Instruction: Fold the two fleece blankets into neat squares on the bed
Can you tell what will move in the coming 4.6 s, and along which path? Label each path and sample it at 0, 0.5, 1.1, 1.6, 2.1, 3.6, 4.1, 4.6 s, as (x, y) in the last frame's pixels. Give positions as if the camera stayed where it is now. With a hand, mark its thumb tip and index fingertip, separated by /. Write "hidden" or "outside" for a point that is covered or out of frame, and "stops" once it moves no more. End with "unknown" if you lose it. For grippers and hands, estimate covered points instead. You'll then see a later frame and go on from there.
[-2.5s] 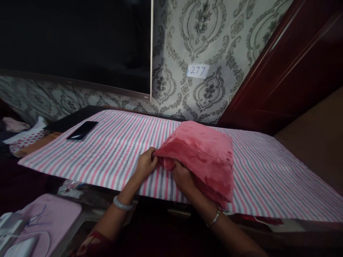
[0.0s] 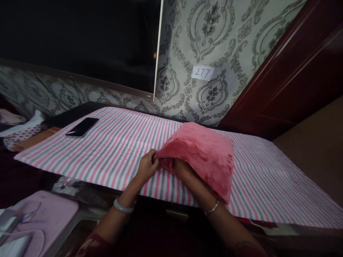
left hand: (157, 158)/(159, 157) (158, 158)/(160, 156) (158, 162)/(158, 163) (163, 160)/(161, 156) (161, 161)/(161, 154) (165, 158)/(168, 158) stops

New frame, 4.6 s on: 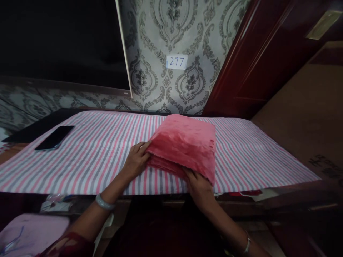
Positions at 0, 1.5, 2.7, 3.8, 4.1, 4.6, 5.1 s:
pink fleece blanket: (184, 145) (183, 144) (183, 146) (182, 151) (180, 151) (179, 148) (175, 147)
left hand: (148, 156)/(151, 155) (161, 162)/(167, 160) (159, 165)/(162, 164) (158, 169)/(164, 166) (157, 170)/(162, 168) (174, 153)/(177, 147) (174, 164)/(176, 148)
right hand: (191, 178)/(181, 167) (195, 181)/(188, 168) (204, 185)/(199, 184) (171, 132)/(165, 127) (177, 130)/(173, 126) (179, 114)/(177, 116) (171, 112)/(171, 114)

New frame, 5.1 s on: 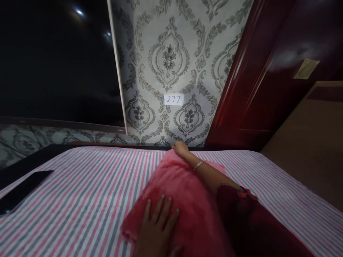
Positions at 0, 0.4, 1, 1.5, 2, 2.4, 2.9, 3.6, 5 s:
pink fleece blanket: (178, 201) (176, 199) (181, 199) (184, 206) (182, 202) (180, 196) (186, 199) (183, 196) (185, 199)
left hand: (178, 239)/(179, 210) (176, 228)/(178, 214) (173, 232)/(177, 214) (183, 242)/(191, 217) outside/(234, 248) outside/(236, 245) outside outside/(239, 253) (129, 208)/(131, 205)
right hand: (172, 148)/(172, 150) (168, 149)/(170, 153) (179, 151)/(182, 155) (193, 152)/(198, 159) (202, 158)/(204, 162) (210, 162)/(210, 165) (216, 162)/(216, 168) (213, 162)/(214, 166) (258, 230)/(253, 218)

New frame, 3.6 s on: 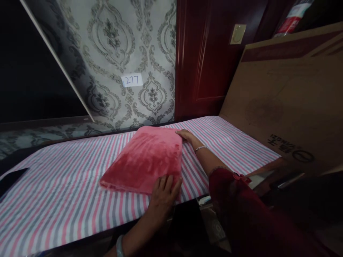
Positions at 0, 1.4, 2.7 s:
pink fleece blanket: (149, 159) (134, 153) (149, 174)
left hand: (171, 189)/(180, 178) (90, 167)/(93, 167) (119, 201)/(113, 178)
right hand: (174, 131)/(177, 134) (180, 158)/(183, 154) (185, 180)/(180, 185)

